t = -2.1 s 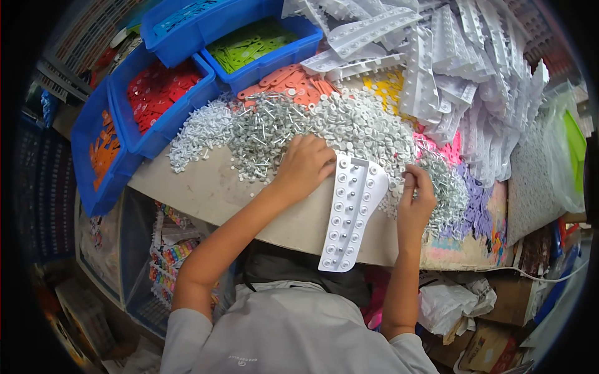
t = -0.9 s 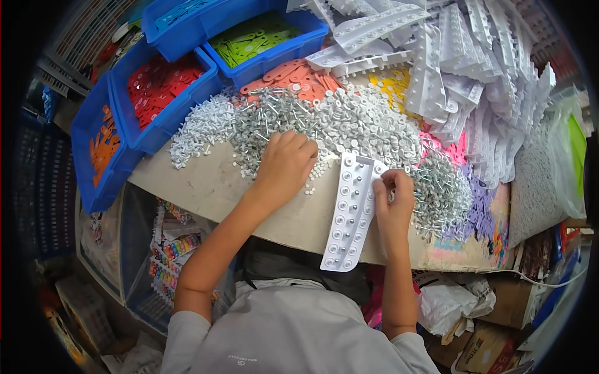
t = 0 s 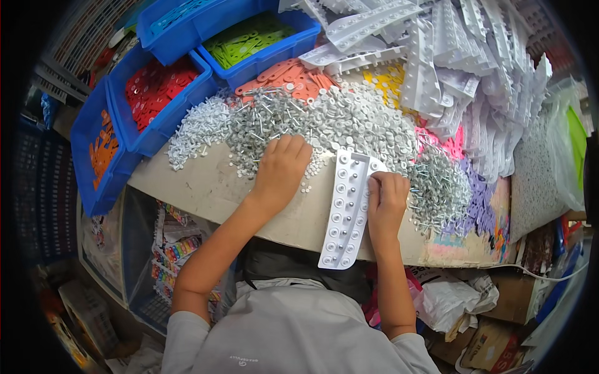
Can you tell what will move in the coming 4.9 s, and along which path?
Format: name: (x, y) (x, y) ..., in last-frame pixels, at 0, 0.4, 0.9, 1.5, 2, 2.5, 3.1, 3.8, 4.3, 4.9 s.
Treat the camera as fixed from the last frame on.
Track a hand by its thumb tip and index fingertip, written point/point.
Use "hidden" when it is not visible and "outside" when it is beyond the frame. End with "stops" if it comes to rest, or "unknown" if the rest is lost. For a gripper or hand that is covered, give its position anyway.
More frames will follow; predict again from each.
left hand: (306, 159)/(307, 157) (347, 174)/(345, 170) (345, 171)/(340, 166) (308, 156)/(306, 152) (308, 155)/(308, 155) (338, 193)/(340, 188) (340, 190)/(339, 185) (318, 149)/(316, 144) (335, 195)/(335, 188) (340, 206)/(339, 200)
right hand: (373, 181)/(376, 179) (372, 181)/(375, 178) (374, 180)/(376, 178) (375, 181)/(376, 179) (403, 193)/(406, 190) (374, 199)/(378, 196) (372, 194)/(375, 192) (410, 199)/(412, 196) (403, 189)/(406, 186) (370, 211)/(370, 205)

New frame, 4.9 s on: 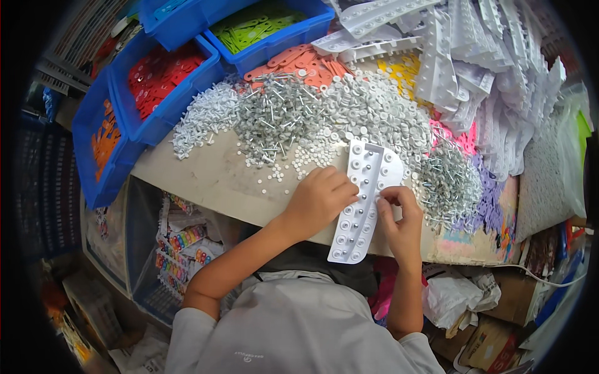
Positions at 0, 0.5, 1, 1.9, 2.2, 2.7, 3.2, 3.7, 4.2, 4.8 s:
left hand: (352, 199)/(351, 192) (336, 174)/(336, 167) (295, 150)/(302, 145) (340, 212)/(342, 205) (350, 213)/(350, 207) (345, 207)/(344, 200) (334, 138)/(331, 132) (339, 181)/(339, 173) (345, 229)/(346, 223) (338, 179)/(334, 174)
right hand: (381, 204)/(382, 198) (382, 203)/(385, 200) (417, 195)/(419, 191) (391, 211)/(392, 205) (378, 216)/(379, 211) (373, 217)/(376, 213) (376, 225)/(372, 212) (407, 177)/(411, 172) (388, 221)/(391, 215) (368, 231)/(372, 228)

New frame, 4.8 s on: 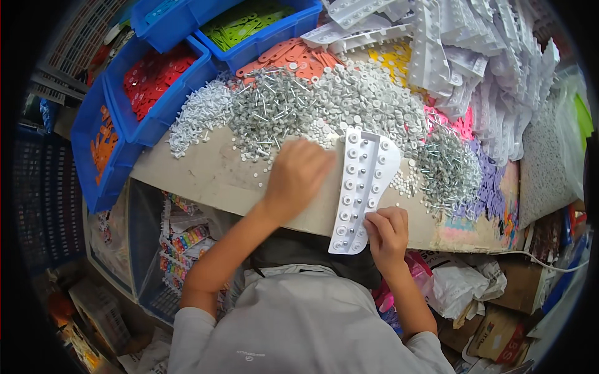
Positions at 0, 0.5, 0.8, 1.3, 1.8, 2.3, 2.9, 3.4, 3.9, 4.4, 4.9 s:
left hand: (334, 170)/(330, 164) (325, 133)/(325, 130) (333, 191)/(334, 184) (344, 232)/(342, 227) (336, 191)/(332, 184) (341, 135)/(341, 128) (324, 179)/(327, 169) (336, 246)/(336, 242) (335, 249)/(333, 240) (341, 246)/(342, 239) (206, 211)/(198, 201)
right hand: (368, 221)/(372, 218) (410, 180)/(412, 177) (415, 165)/(417, 163) (383, 223)/(386, 218) (363, 236)/(366, 231) (362, 240)/(362, 233) (409, 182)/(409, 177) (409, 183)/(413, 179) (357, 249)/(360, 246) (375, 236)/(378, 233) (159, 106)/(165, 95)

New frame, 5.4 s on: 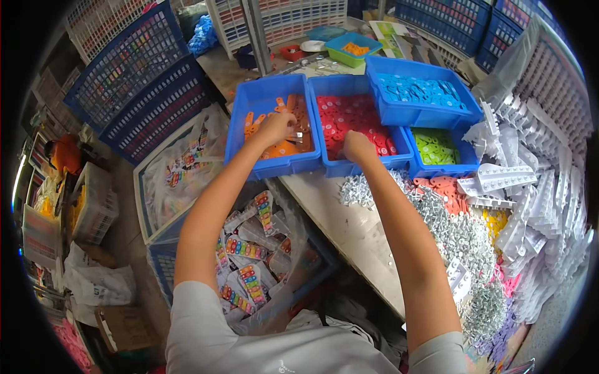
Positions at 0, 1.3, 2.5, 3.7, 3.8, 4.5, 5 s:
orange xylophone key: hidden (439, 238) (458, 271) stops
green xylophone key: hidden hidden hidden (456, 142) (473, 176) (438, 296) (439, 298)
blue xylophone key: hidden hidden hidden (405, 79) (405, 81) (458, 257) (450, 289)
left hand: (292, 131)/(293, 124) (430, 232)/(429, 227) (434, 95)/(437, 86) (402, 81)/(402, 74) (403, 81)/(403, 76) (446, 253)/(445, 249) (442, 288)/(443, 283)
right hand: (345, 152)/(347, 145) (454, 278)/(457, 275) (451, 278)/(469, 269) (452, 148)/(454, 140) (472, 179)/(476, 175) (436, 301)/(444, 299) (432, 297)/(461, 287)

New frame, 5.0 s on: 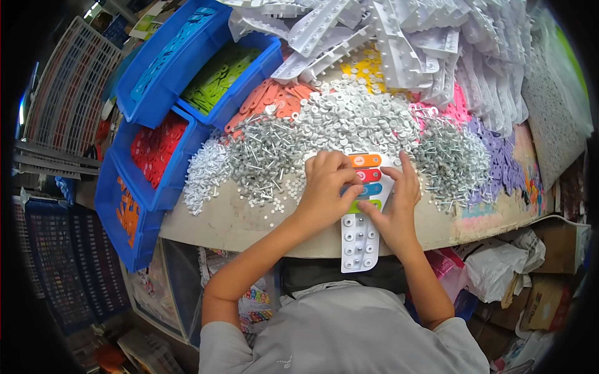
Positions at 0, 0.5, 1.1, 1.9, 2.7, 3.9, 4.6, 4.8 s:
salmon xylophone key: hidden hidden hidden hidden (334, 173) (360, 220) stops
yellow xylophone key: hidden hidden hidden hidden (380, 110) (361, 237) stops
left hand: (360, 191)/(356, 185) (358, 183)/(353, 164) (285, 108)/(277, 106) (297, 105)/(294, 97) (325, 169)/(325, 170) (353, 224)/(338, 201) (338, 248)/(325, 228) (328, 240)/(319, 223)
right hand: (362, 204)/(386, 170) (363, 204)/(389, 169) (391, 137)/(384, 125) (357, 71)/(357, 71) (379, 116)/(387, 110) (373, 235)/(376, 231) (464, 130)/(463, 125) (462, 115)/(462, 109)

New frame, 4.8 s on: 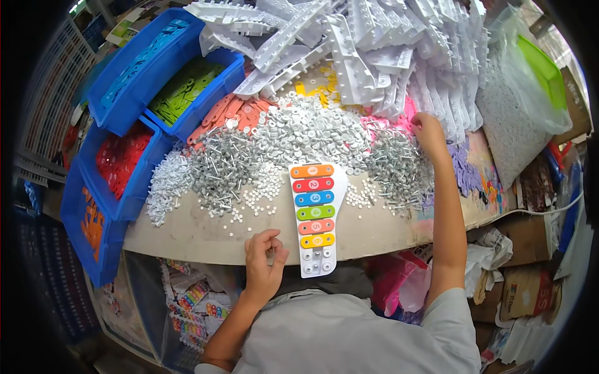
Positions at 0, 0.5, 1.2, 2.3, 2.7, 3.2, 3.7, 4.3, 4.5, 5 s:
pink xylophone key: hidden (396, 150) (317, 254) stops
purple xylophone key: hidden hidden hidden hidden (466, 190) (323, 272) (317, 272) stops
left hand: (286, 249)/(276, 233) (283, 243)/(273, 227) (305, 255)/(291, 230) (292, 252)/(284, 234) (286, 252)/(279, 235) (314, 271)/(305, 247) (308, 270)/(302, 251) (302, 263)/(292, 240) (215, 222)/(212, 217) (173, 201)/(168, 201)
right hand: (414, 126)/(415, 120) (401, 154)/(399, 151) (329, 253)/(339, 246) (448, 193)/(452, 187) (457, 194)/(462, 196) (339, 271)/(345, 280) (331, 271)/(337, 264) (338, 256)/(350, 250) (353, 240)/(356, 244) (407, 218)/(408, 216)

